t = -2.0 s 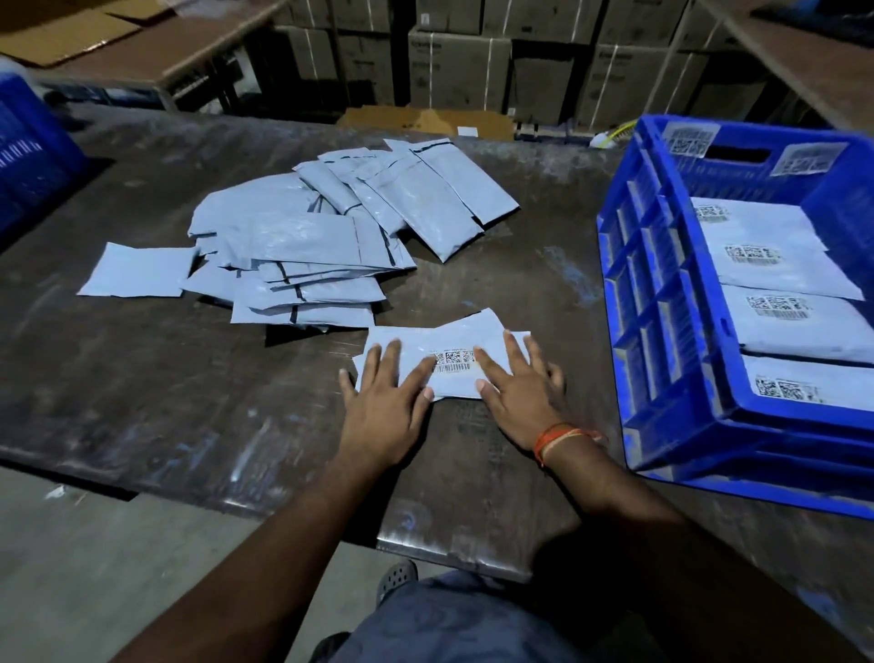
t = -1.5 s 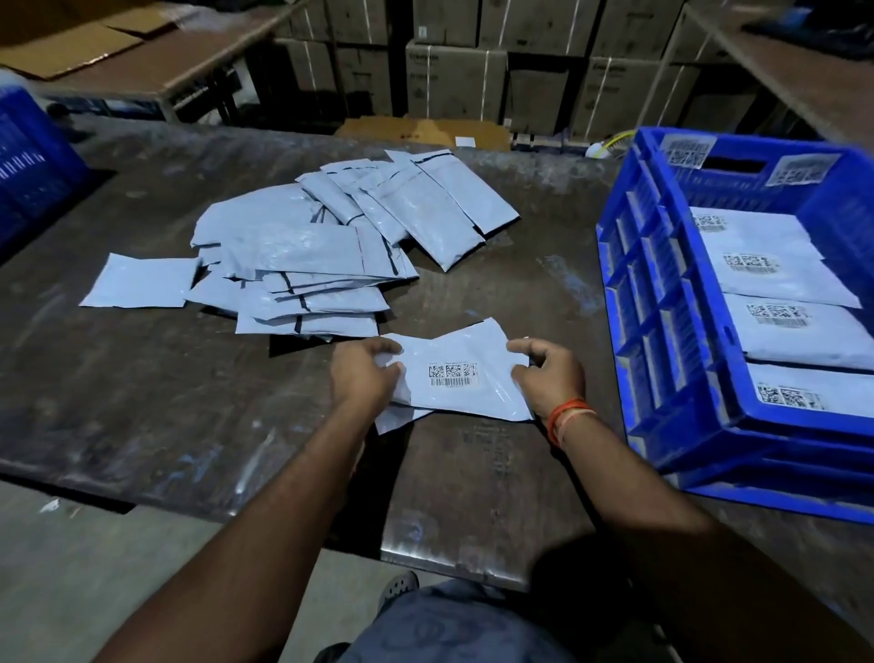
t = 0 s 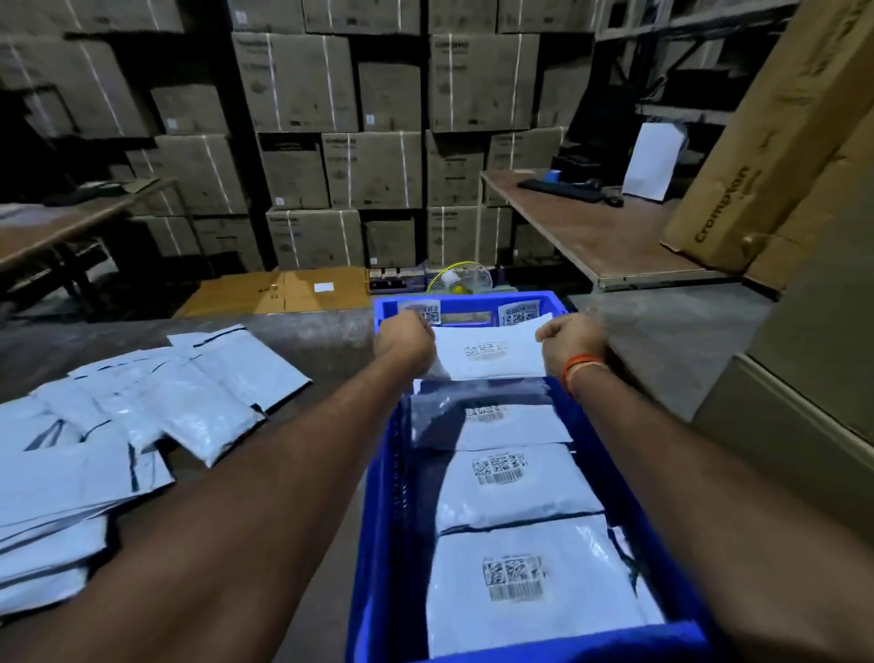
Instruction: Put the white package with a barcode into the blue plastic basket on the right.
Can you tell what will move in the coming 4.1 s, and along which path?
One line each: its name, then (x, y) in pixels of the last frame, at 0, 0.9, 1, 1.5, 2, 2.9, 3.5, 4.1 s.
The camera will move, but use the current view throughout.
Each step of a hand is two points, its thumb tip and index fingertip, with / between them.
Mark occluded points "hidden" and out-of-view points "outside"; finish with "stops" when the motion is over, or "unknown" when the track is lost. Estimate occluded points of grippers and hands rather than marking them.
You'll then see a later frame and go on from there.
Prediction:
white package with barcode: (486, 351) (448, 377) stops
white package with barcode: (256, 593) (256, 593) (256, 593) (256, 593) (294, 537) (294, 567) (289, 577) (278, 454)
left hand: (413, 337)/(429, 338) (363, 328)/(377, 315) (336, 350)/(345, 337) (167, 581)/(177, 543) outside/(123, 614) outside/(154, 602) outside/(113, 627) (102, 512)/(121, 482)
right hand: (555, 343)/(536, 340) (433, 326)/(417, 328) (399, 336)/(387, 336) (199, 525)/(204, 510) (212, 614)/(244, 559) (215, 642)/(235, 584) (242, 651)/(239, 602) (240, 503)/(224, 481)

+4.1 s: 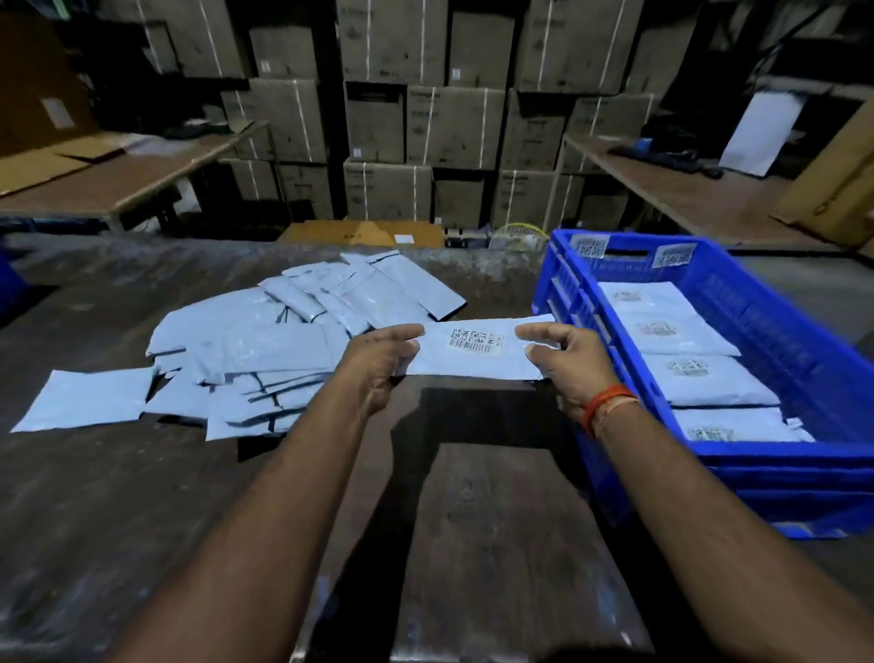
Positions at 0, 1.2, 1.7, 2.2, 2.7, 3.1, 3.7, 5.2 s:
white package with barcode: (475, 347) (671, 320) stops
white package with green sticker: (378, 299) (378, 299) (378, 299) (378, 299) (376, 300) (399, 335) (427, 444) (431, 519)
left hand: (417, 351)/(425, 333) (616, 303)/(608, 301) (581, 263)/(572, 259) (405, 317)/(413, 306) (373, 354)/(367, 311) (359, 327)/(374, 318) (391, 414)/(379, 415) (376, 531)/(370, 506)
right hand: (528, 352)/(516, 336) (720, 318)/(710, 322) (648, 255)/(630, 252) (451, 315)/(451, 302) (388, 347)/(404, 303) (429, 356)/(413, 343) (488, 422)/(484, 413) (476, 525)/(473, 494)

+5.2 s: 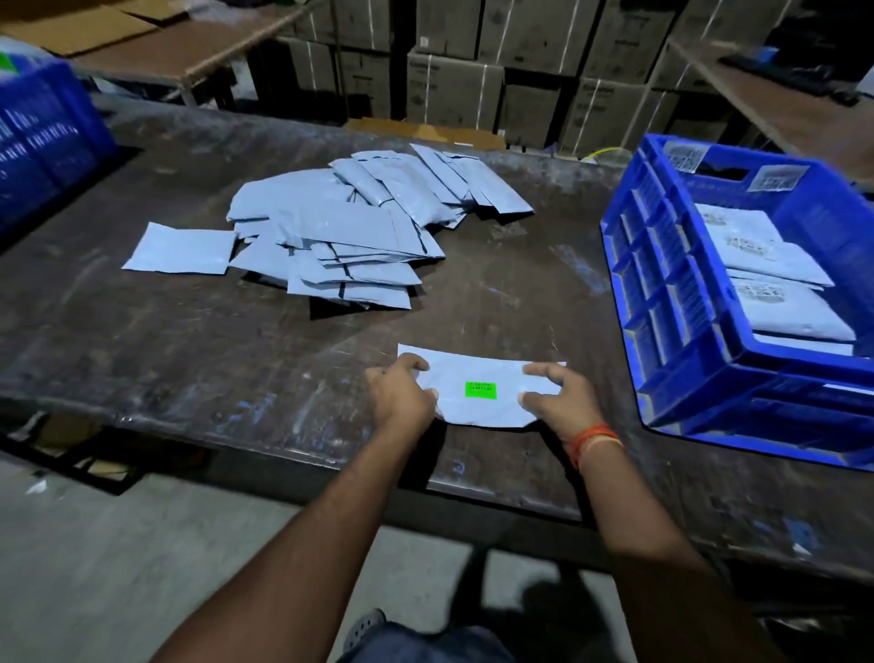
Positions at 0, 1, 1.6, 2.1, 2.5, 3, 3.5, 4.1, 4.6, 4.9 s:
white package with green sticker: (481, 390) (127, 260) outside outside outside outside stops
small white package with barcode: (182, 249) (182, 249) (182, 249) (182, 249) (182, 249) (182, 249) (182, 249) (181, 250) (136, 211) (89, 231)
left hand: (431, 391)/(427, 371) (29, 251)/(38, 237) outside outside outside outside outside (162, 258)/(169, 250) (125, 190)/(153, 220) (79, 189)/(84, 210)
right hand: (520, 401)/(521, 376) (174, 265)/(175, 242) outside outside outside outside outside/(21, 93) (183, 260)/(202, 248) (126, 185)/(151, 167) (120, 224)/(120, 213)

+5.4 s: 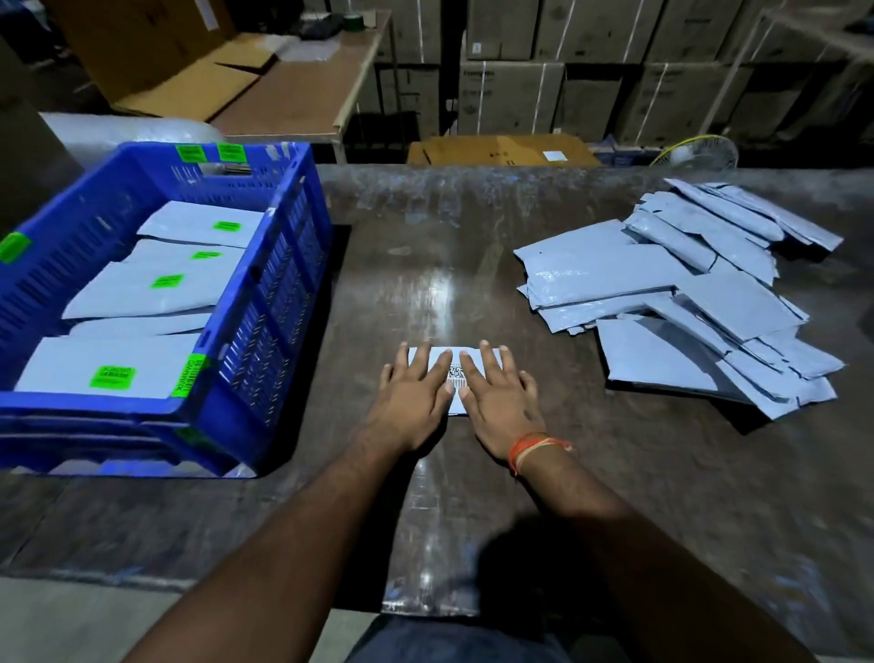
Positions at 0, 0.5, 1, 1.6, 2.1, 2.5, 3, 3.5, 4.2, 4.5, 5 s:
small white package with barcode: (455, 377) (457, 379) (547, 354) outside outside outside outside outside outside stops
left hand: (447, 383)/(447, 353) (429, 384)/(431, 355) (510, 357)/(516, 340) outside outside outside outside outside outside (795, 327)/(762, 296) (766, 331)/(757, 304)
right hand: (466, 387)/(466, 354) (490, 385)/(496, 348) (590, 362)/(594, 341) outside outside outside outside outside outside outside/(847, 302) (813, 317)/(797, 313)

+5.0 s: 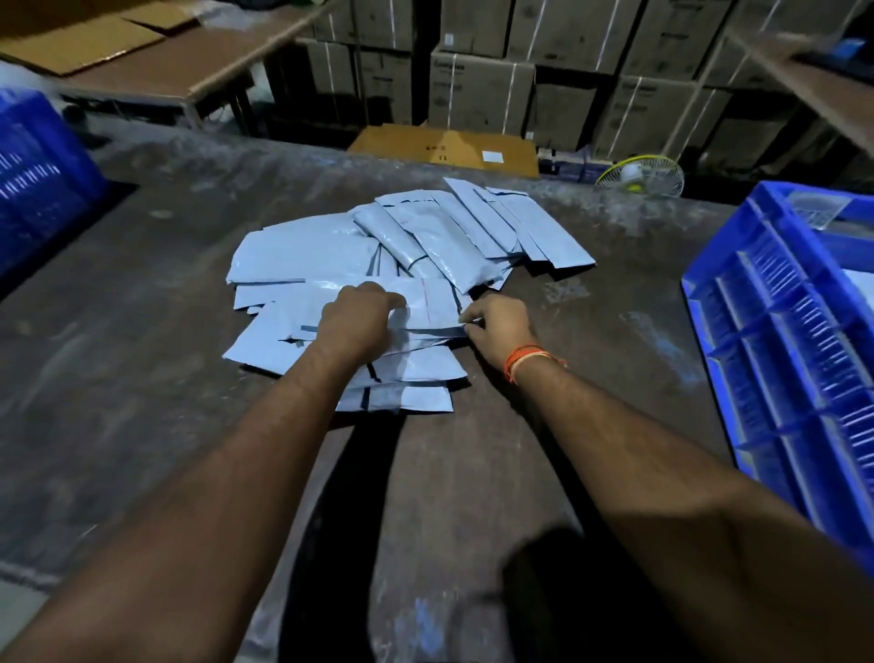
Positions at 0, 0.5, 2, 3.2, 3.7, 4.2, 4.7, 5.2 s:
long white package with barcode: (382, 309) (540, 351) (597, 534) (599, 543) (573, 524) (588, 463) outside outside
left hand: (394, 334)/(402, 307) (475, 314)/(465, 310) (555, 528)/(550, 474) (525, 534)/(515, 483) (485, 495)/(503, 475) (495, 429)/(502, 421) outside outside
right hand: (470, 330)/(460, 324) (635, 325)/(627, 322) (639, 542)/(645, 490) (649, 568)/(677, 518) (661, 564)/(689, 496) (698, 493)/(684, 470) outside outside

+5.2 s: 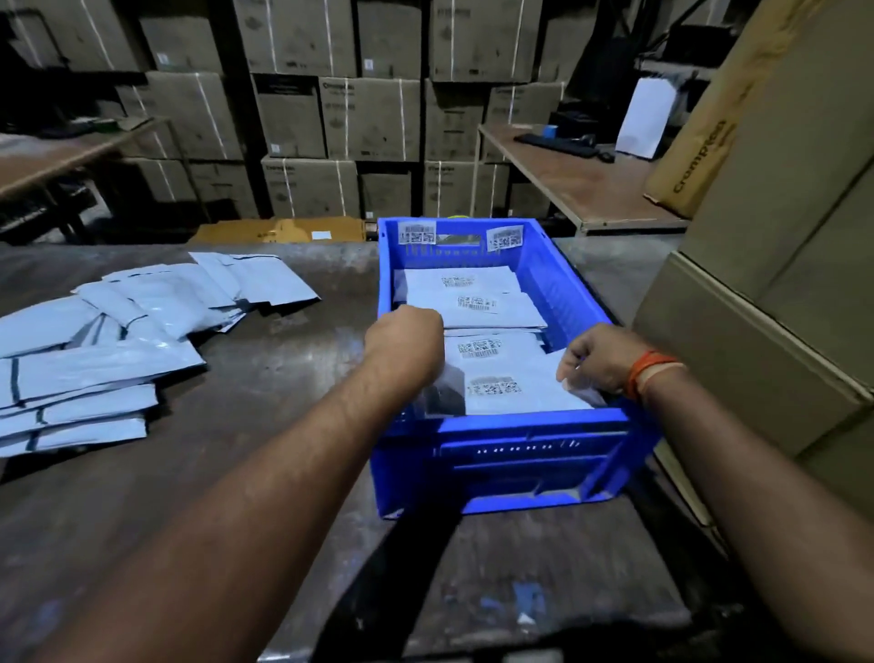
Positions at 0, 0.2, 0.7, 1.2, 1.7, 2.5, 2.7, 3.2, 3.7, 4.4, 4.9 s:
long white package with barcode: (89, 369) (89, 369) (89, 369) (89, 369) (89, 369) (89, 369) (99, 367) (209, 401) (237, 498) (241, 487) (262, 458)
left hand: (417, 349)/(427, 348) (425, 362)/(427, 359) (425, 371)/(422, 361) (341, 307)/(336, 304) (161, 339)/(158, 334) (73, 390)/(83, 367) (87, 389)/(100, 371) (120, 400)/(117, 393) (138, 490)/(129, 465) (139, 423)/(130, 411) (196, 467)/(179, 448)
right hand: (577, 382)/(566, 382) (575, 389)/(563, 393) (569, 390)/(565, 381) (418, 284)/(421, 288) (228, 314)/(230, 320) (191, 382)/(183, 374) (178, 369)/(172, 365) (262, 368)/(259, 369) (300, 458)/(298, 451) (256, 492)/(247, 491) (227, 485)/(247, 466)

